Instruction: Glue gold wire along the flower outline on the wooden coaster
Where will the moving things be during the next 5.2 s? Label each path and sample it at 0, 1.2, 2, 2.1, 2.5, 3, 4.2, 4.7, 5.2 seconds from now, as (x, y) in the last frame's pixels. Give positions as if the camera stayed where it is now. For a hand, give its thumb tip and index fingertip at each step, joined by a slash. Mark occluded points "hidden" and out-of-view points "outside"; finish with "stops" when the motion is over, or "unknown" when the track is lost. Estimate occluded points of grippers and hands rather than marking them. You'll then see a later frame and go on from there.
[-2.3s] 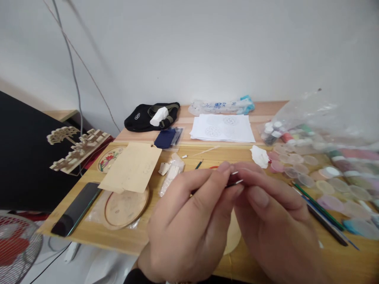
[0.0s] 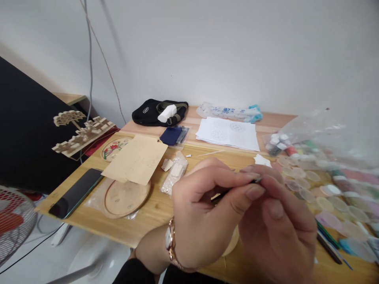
black tweezers: (228, 192) (227, 194) (225, 193) (224, 192) (222, 191) (231, 189) (242, 189) (232, 189) (236, 190)
left hand: (265, 186)/(264, 184) (268, 188)/(269, 187) (263, 188)/(261, 193) (263, 187)/(262, 192) (261, 184)/(262, 184) (272, 184)/(271, 176) (251, 183)/(264, 185) (247, 176)/(258, 181) (234, 201)/(255, 190)
right hand: (269, 205)/(271, 184) (272, 203)/(269, 184) (268, 204)/(267, 187) (269, 203)/(270, 189) (274, 192)/(277, 177) (276, 185)/(281, 171) (276, 190)/(282, 177) (280, 188)/(281, 175) (349, 178)/(276, 159)

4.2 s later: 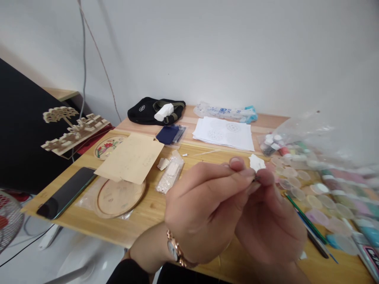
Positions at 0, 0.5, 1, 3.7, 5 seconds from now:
black tweezers: (237, 186) (227, 187) (231, 187) hidden hidden
left hand: (246, 180)/(257, 182) (242, 174)/(252, 178) (229, 199)/(249, 187) unknown
right hand: (269, 187)/(275, 174) (273, 185)/(274, 173) (337, 175)/(270, 156) (289, 198)/(267, 186) (357, 202)/(295, 181)

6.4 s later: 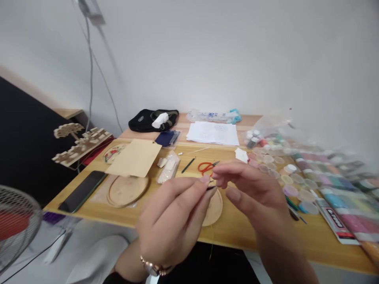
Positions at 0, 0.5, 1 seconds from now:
black tweezers: (204, 189) outside outside
left hand: (203, 186)/(210, 183) outside outside/(185, 275)
right hand: (224, 191)/(217, 175) outside (190, 280)/outside

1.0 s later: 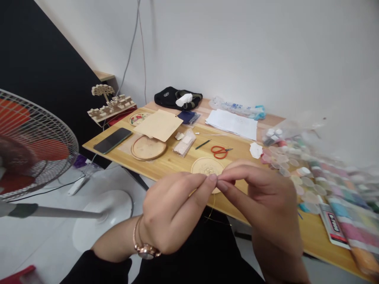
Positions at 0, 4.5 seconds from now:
black tweezers: (198, 189) (198, 205)
left hand: (202, 187)/(216, 176) (217, 215)/(222, 209)
right hand: (216, 183)/(217, 185) (225, 220)/(258, 278)

